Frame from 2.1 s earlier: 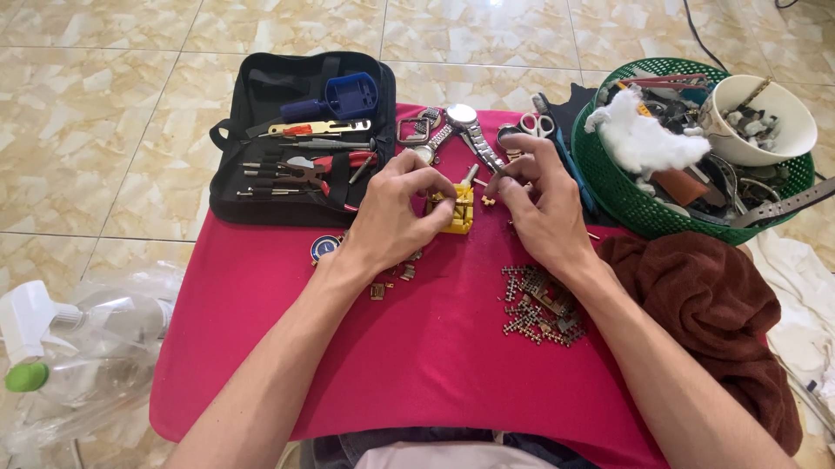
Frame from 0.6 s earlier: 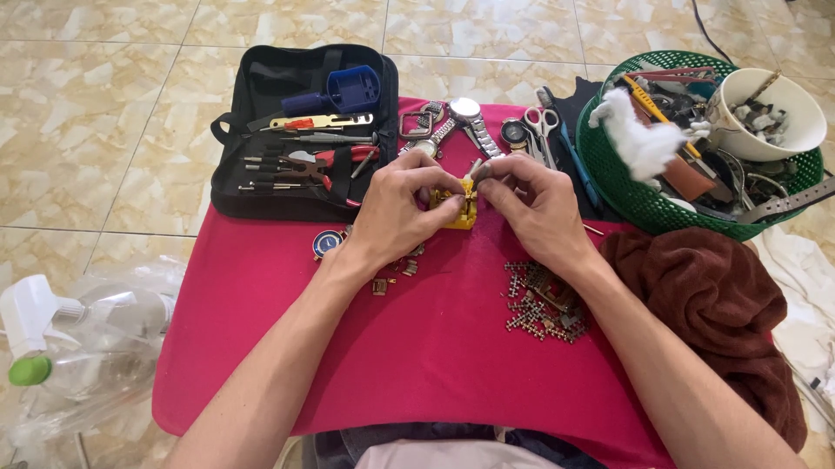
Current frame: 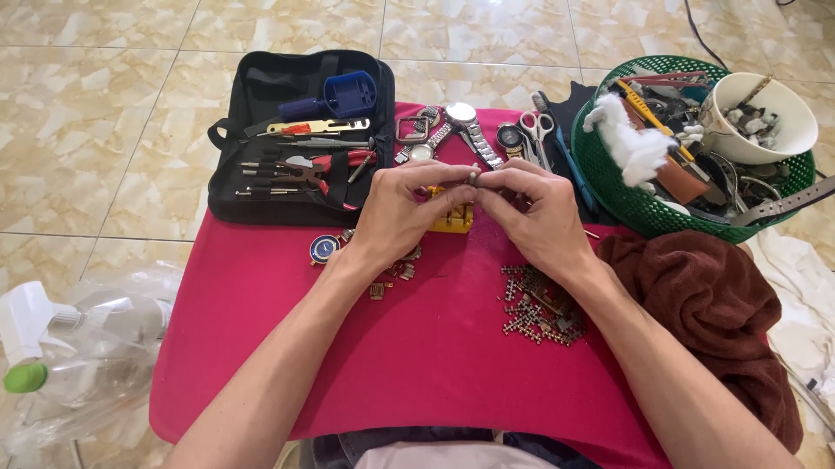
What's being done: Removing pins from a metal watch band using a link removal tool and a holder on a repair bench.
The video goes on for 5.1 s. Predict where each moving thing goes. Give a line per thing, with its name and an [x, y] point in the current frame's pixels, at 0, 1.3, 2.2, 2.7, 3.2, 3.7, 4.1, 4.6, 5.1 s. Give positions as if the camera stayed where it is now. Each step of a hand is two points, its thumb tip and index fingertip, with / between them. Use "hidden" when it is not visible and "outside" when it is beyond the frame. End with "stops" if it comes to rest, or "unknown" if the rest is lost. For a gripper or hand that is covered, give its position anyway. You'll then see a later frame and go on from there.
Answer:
small watchmaker's hammer: [509, 193] [509, 179] [532, 161] [527, 166] [508, 185] [511, 198] stops
thin metal pin punch: [467, 176] [466, 174] [468, 180] [469, 185] [459, 176] [439, 156] [433, 160] [433, 159] [426, 159]
gold watch band segment: [457, 194] hidden hidden hidden hidden [449, 196] [453, 195] [440, 187] [450, 183]
left hand: [473, 192]/[477, 166] [463, 186]/[476, 168] [469, 188]/[475, 172] [470, 193]/[478, 184] [461, 188]/[462, 175] [451, 173]/[451, 163] [453, 172]/[448, 164] [438, 167]/[440, 157] [436, 175]/[443, 163]
right hand: [474, 193]/[469, 184] [522, 184]/[512, 179] [536, 165]/[523, 163] [535, 166]/[524, 164] [511, 188]/[510, 183] [462, 201]/[463, 186] [467, 196]/[466, 192] [447, 219]/[456, 196] [464, 182]/[461, 176]

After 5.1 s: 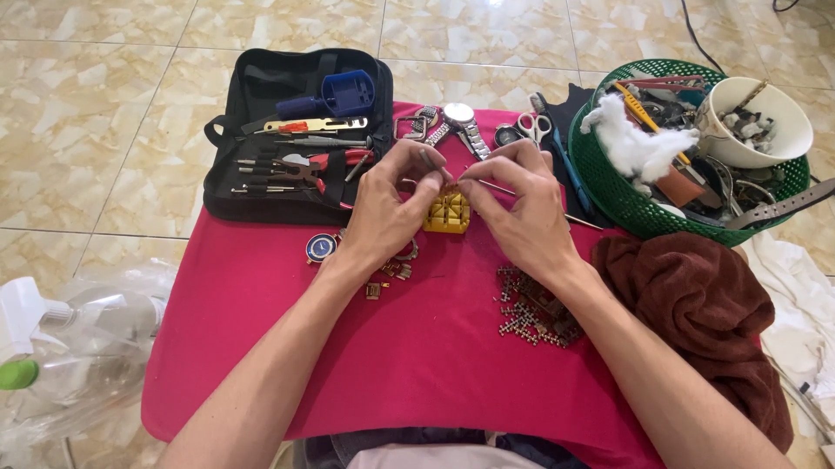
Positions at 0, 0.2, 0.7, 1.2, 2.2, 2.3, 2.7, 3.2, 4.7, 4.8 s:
yellow watch band holder block: [447, 211] [447, 211] [448, 207] [427, 202] [438, 205] stops
thin metal pin punch: [427, 159] [414, 183] hidden hidden hidden hidden hidden hidden hidden hidden
gold watch band segment: [450, 184] [452, 180] [430, 156] [418, 153] [429, 160] [430, 160] [433, 158] [434, 159] [458, 188] [457, 188]
left hand: [436, 176]/[443, 164] [450, 181]/[453, 172] [422, 155]/[425, 145] [412, 149]/[415, 140] [425, 158]/[429, 149] [424, 157]/[428, 149] [428, 158]/[430, 151] [429, 159]/[431, 150] [457, 192]/[460, 170] [458, 191]/[458, 166]
right hand: [465, 183]/[461, 177] [463, 177]/[462, 172] [471, 235]/[464, 148] [440, 231]/[434, 150] [450, 210]/[458, 204] [451, 209]/[457, 205] [471, 199]/[474, 197] [452, 224]/[453, 185] [468, 195]/[463, 184] [468, 197]/[463, 185]

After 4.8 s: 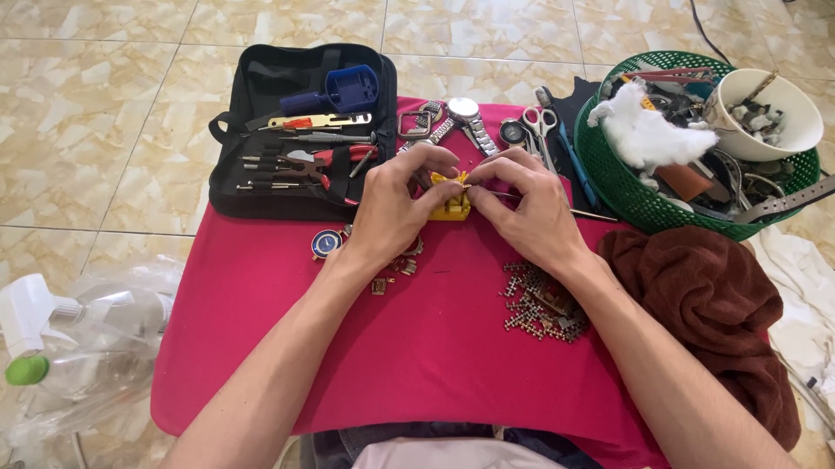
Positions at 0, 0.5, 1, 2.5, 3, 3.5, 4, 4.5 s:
small watchmaker's hammer: [511, 197] [514, 198] [525, 174] [509, 185] stops
thin metal pin punch: hidden hidden hidden [430, 153] [436, 155] [451, 154] [455, 160] [457, 159]
left hand: [460, 187]/[461, 162] [423, 158]/[445, 159] [413, 162]/[419, 135] [443, 165]/[446, 144] [455, 169]/[451, 148] [465, 166]/[466, 159] stops
right hand: [470, 192]/[465, 181] [504, 200]/[508, 192] [519, 182]/[505, 166] [479, 196]/[474, 186] [476, 197]/[473, 191] [478, 195]/[474, 187] [487, 196]/[475, 189] [489, 198]/[475, 190]

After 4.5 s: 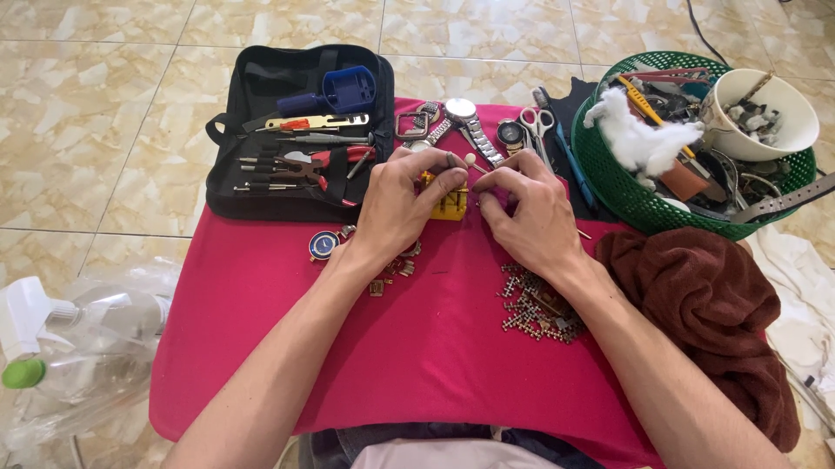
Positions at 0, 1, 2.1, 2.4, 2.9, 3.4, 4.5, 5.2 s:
small watchmaker's hammer: [506, 185] [506, 185] [526, 160] [521, 165] [522, 166] [511, 185] [514, 198] [514, 198]
thin metal pin punch: [454, 160] [457, 166] [465, 170] [463, 171] [464, 174] [446, 160] [438, 161] [402, 135]
gold watch band segment: [458, 190] [458, 190] hidden hidden hidden hidden [453, 188] [432, 165]
left hand: [462, 169]/[463, 163] [463, 174]/[464, 164] [468, 176]/[471, 161] [467, 174]/[470, 160] [470, 182]/[474, 172] [460, 176]/[461, 164] [456, 180]/[456, 165] [426, 152]/[430, 135]
right hand: [487, 199]/[473, 191] [503, 201]/[491, 194] [523, 163]/[514, 146] [517, 162]/[508, 149] [518, 162]/[511, 151] [507, 189]/[508, 179] [492, 188]/[494, 184] [448, 225]/[450, 168]

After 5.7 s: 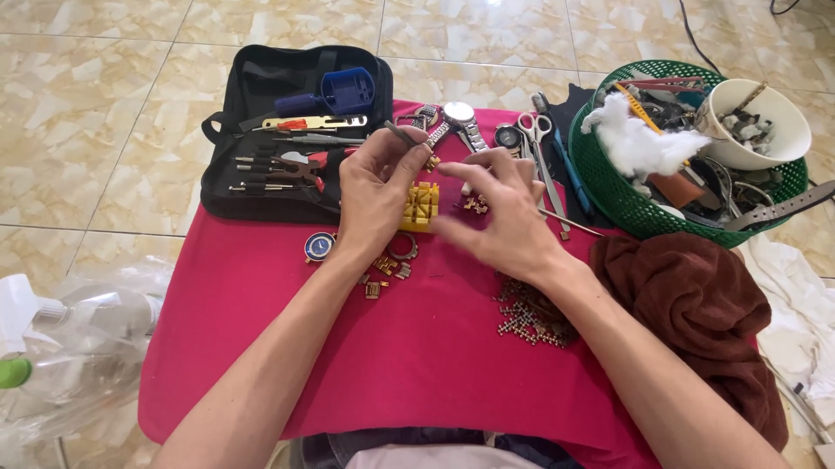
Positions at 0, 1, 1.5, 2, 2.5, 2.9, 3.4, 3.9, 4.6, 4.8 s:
yellow watch band holder block: [419, 207] [438, 207] [446, 211] stops
thin metal pin punch: [404, 138] [405, 139] [425, 151] [428, 155] [435, 154] [436, 156] [425, 146] [431, 151] stops
gold watch band segment: [432, 163] [427, 170] [447, 182] [459, 173] [466, 164] [466, 170] [465, 198] [464, 196] [462, 200] [462, 203]
left hand: [427, 150]/[427, 132] [426, 154]/[425, 137] [448, 168]/[445, 150] [439, 164]/[448, 150] [452, 173]/[457, 159] [450, 171]/[457, 160] [438, 161]/[457, 153] [447, 167]/[454, 151] [450, 167]/[452, 142] [453, 168]/[457, 156]
right hand: [435, 227]/[438, 175] [451, 236]/[450, 172] [456, 190]/[454, 176] [469, 182]/[466, 169] [473, 177]/[471, 165] [467, 185]/[468, 171] [474, 206]/[468, 193] [471, 205]/[466, 190] [475, 209]/[471, 192] [473, 211]/[468, 198]

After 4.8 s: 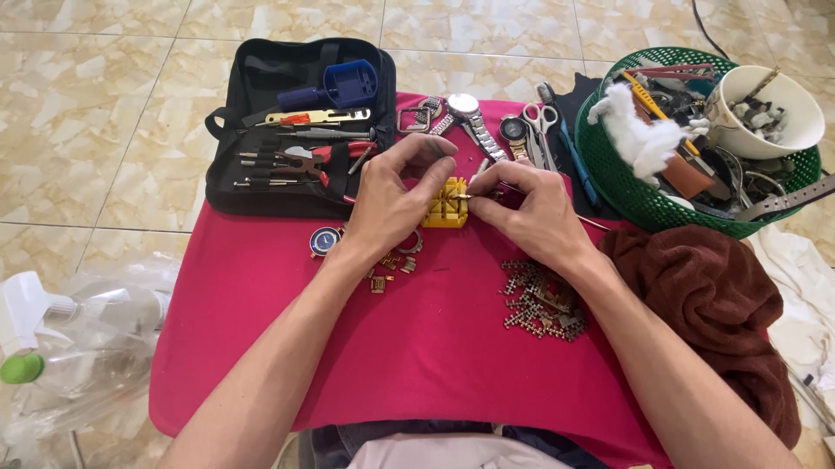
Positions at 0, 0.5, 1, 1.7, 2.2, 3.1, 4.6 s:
small watchmaker's hammer: [514, 188] [514, 188] [514, 188] [514, 188] [511, 187] [520, 164] [523, 160]
thin metal pin punch: [434, 146] [448, 159] [451, 159] [458, 169] [459, 172] stops
left hand: [452, 162]/[456, 150] [460, 171]/[466, 162] [460, 173]/[468, 164] [461, 179]/[469, 172] [462, 181]/[472, 173] stops
right hand: [473, 205]/[468, 192] [471, 206]/[472, 192] [472, 206]/[473, 192] [475, 209]/[472, 194] [505, 187]/[507, 181] [523, 161]/[509, 153] [524, 156]/[515, 151]

